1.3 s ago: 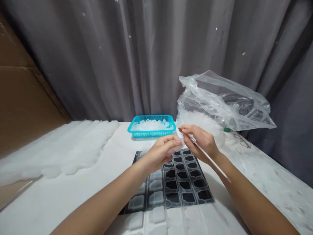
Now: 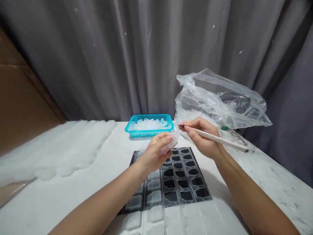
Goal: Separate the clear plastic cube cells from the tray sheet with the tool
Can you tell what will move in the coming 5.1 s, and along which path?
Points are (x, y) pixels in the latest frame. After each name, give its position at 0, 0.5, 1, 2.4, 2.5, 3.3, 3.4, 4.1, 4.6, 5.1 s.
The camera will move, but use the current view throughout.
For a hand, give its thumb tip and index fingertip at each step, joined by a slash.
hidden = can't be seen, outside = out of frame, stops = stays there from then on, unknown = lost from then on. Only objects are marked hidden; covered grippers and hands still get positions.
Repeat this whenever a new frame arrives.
white pen-style craft knife: (213, 138) (214, 135) (209, 154) (186, 140) (186, 139) (186, 141) (186, 141) (178, 147) (180, 146) (191, 138)
clear plastic cube cell: hidden hidden hidden (169, 142) (168, 142) (167, 142) (167, 143) (155, 124) (162, 128) (163, 137)
clear plastic tray sheet: (163, 193) (163, 193) (163, 193) (161, 187) (162, 188) (163, 188) (163, 188) (168, 185) stops
left hand: (173, 136)/(173, 139) (176, 140)/(173, 144) (175, 142)/(171, 146) (168, 143)/(168, 140) (166, 144)/(167, 140) (168, 145)/(169, 139) (169, 145)/(169, 139) (157, 126)/(155, 119) (168, 133)/(158, 125) (163, 125)/(162, 137)
right hand: (186, 129)/(185, 128) (184, 135)/(182, 136) (186, 137)/(181, 139) (175, 142)/(177, 142) (174, 141)/(176, 142) (172, 139)/(173, 142) (172, 139)/(173, 142) (169, 145)/(170, 148) (169, 143)/(169, 146) (175, 138)/(176, 139)

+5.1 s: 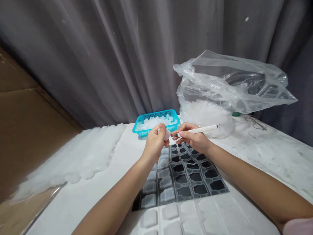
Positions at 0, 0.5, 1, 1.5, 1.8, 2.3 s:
white pen-style craft knife: (197, 131) (203, 131) (203, 134) (201, 133) (200, 134) (193, 133)
left hand: (163, 122)/(166, 134) (154, 131)/(163, 135) (158, 128)/(164, 136) (157, 126)/(163, 133) (158, 126)/(163, 134) (131, 112)/(129, 118)

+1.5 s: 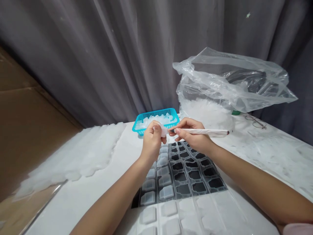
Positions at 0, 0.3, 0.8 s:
white pen-style craft knife: (200, 132) (198, 133) (192, 131)
left hand: (155, 124)/(161, 132) (156, 125)/(161, 132) (131, 111)/(128, 117)

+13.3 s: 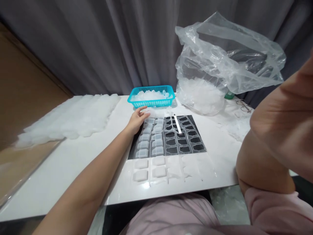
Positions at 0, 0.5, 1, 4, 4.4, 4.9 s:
left hand: (149, 114)/(147, 107) (143, 112)/(141, 107) (148, 114)/(146, 110) (151, 117)/(151, 112) (151, 130)/(152, 129) (147, 132)/(147, 132)

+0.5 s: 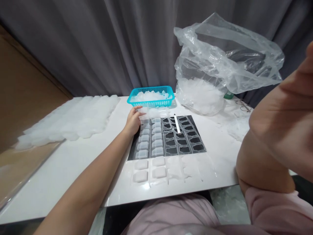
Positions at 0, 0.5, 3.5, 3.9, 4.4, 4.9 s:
left hand: (143, 113)/(141, 108) (148, 114)/(146, 111) (151, 118)/(151, 113) (151, 131)/(152, 129) (147, 132)/(147, 132) (146, 136)/(146, 133)

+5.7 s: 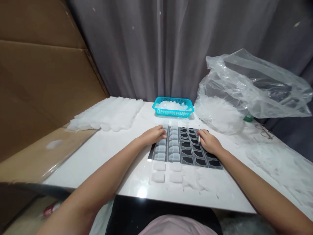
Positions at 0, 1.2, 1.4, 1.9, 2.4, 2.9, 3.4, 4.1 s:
white pen-style craft knife: (200, 137) (197, 136) (199, 128) (211, 172) (203, 175) (198, 178) (196, 162) (194, 165)
clear plastic cube cell: (176, 178) (176, 178) (176, 178) (174, 176) (172, 174) (172, 172) (160, 152) (146, 128)
left hand: (166, 136)/(165, 136) (163, 142)/(165, 137) (161, 139)/(163, 139) (178, 179)/(181, 170) (176, 177)/(180, 171) (172, 168)/(172, 169) (173, 152)/(175, 153) (149, 125)/(151, 133)
right hand: (201, 137)/(197, 136) (199, 140)/(203, 140) (200, 132)/(200, 131) (194, 177)/(191, 175) (187, 179)/(184, 180) (187, 182)/(186, 184) (187, 168)/(186, 170) (186, 171)/(185, 174)

